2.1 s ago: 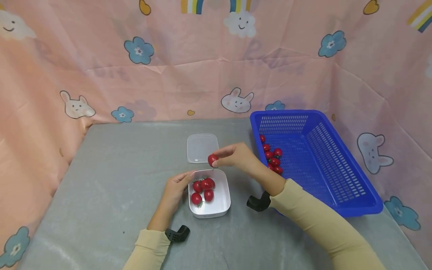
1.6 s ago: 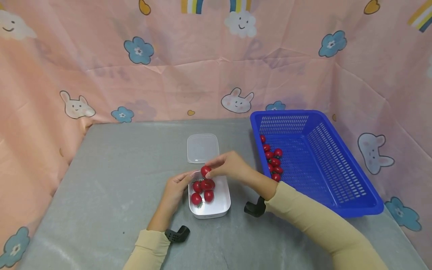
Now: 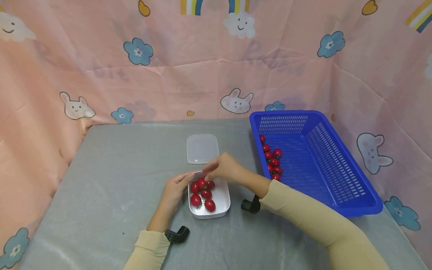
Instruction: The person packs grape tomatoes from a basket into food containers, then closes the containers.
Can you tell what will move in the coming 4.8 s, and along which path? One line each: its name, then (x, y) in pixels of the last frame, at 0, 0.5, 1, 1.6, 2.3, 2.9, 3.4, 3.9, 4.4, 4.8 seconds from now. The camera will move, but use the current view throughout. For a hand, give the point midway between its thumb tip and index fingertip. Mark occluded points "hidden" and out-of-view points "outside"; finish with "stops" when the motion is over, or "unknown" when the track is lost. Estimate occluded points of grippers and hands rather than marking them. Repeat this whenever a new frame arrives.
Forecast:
red grape tomato: (262, 140) (262, 140) (262, 140) (262, 140) (262, 140) (262, 140) (262, 139) (262, 139) (263, 132) (266, 129)
right hand: (210, 175) (222, 157) (242, 138) (266, 125) (272, 129) (271, 133) (268, 135) (265, 137) (269, 129) (271, 126)

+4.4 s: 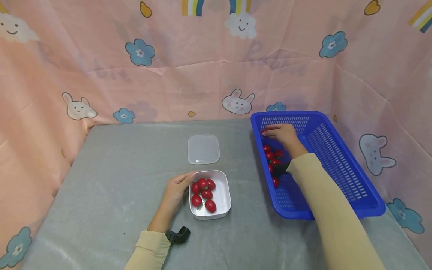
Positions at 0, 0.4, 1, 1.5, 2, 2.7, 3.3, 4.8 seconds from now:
red grape tomato: (265, 133) (267, 130) (263, 135) (249, 142) (234, 156) (217, 182) (210, 193) (204, 198)
right hand: (270, 130) (272, 127) (268, 132) (254, 139) (239, 153) (222, 179) (214, 189) (214, 182)

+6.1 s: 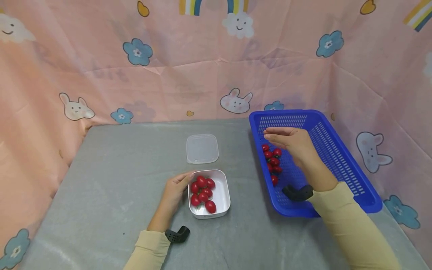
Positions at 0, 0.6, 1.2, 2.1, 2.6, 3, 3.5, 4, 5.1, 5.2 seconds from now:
red grape tomato: (277, 153) (277, 153) (277, 153) (277, 153) (276, 153) (278, 150) (277, 138) (265, 136) (231, 157) (228, 160)
right hand: (272, 132) (283, 131) (286, 138) (283, 147) (280, 150) (281, 147) (281, 135) (271, 134) (237, 153) (234, 156)

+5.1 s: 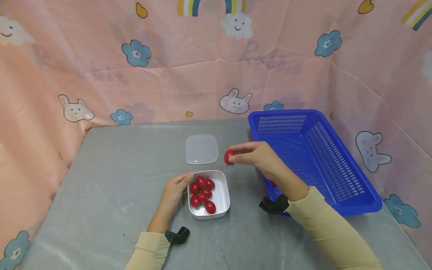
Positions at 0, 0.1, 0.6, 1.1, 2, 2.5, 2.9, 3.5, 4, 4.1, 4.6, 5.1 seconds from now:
red grape tomato: (229, 157) (227, 160) (213, 170) (203, 182) (200, 194) (200, 196) (198, 207) stops
right hand: (236, 154) (233, 156) (219, 166) (209, 179) (206, 192) (205, 194) (206, 191) (220, 169) (241, 149) (245, 144) (261, 131) (273, 127)

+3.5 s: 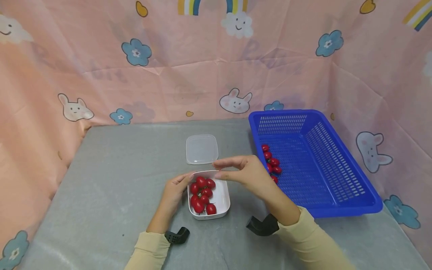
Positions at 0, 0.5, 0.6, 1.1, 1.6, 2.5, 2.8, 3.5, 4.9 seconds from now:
red grape tomato: (265, 148) (265, 148) (265, 148) (265, 148) (265, 148) (265, 148) (265, 148) (265, 146) (253, 134)
right hand: (220, 169) (242, 149) (246, 144) (262, 131) (274, 128) (274, 135) (274, 138) (269, 145) (259, 132)

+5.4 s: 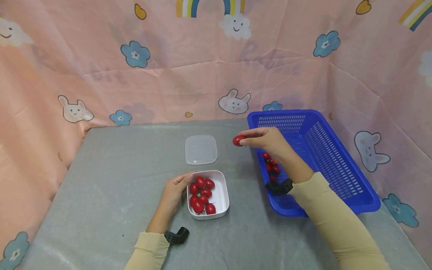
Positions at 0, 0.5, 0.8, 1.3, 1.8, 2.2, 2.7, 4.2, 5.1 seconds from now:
red grape tomato: (238, 140) (228, 153) (221, 159) (206, 168) (200, 179) (198, 186) (197, 189) stops
right hand: (246, 138) (234, 150) (227, 156) (214, 165) (207, 175) (204, 183) (204, 187) (219, 169) (255, 137)

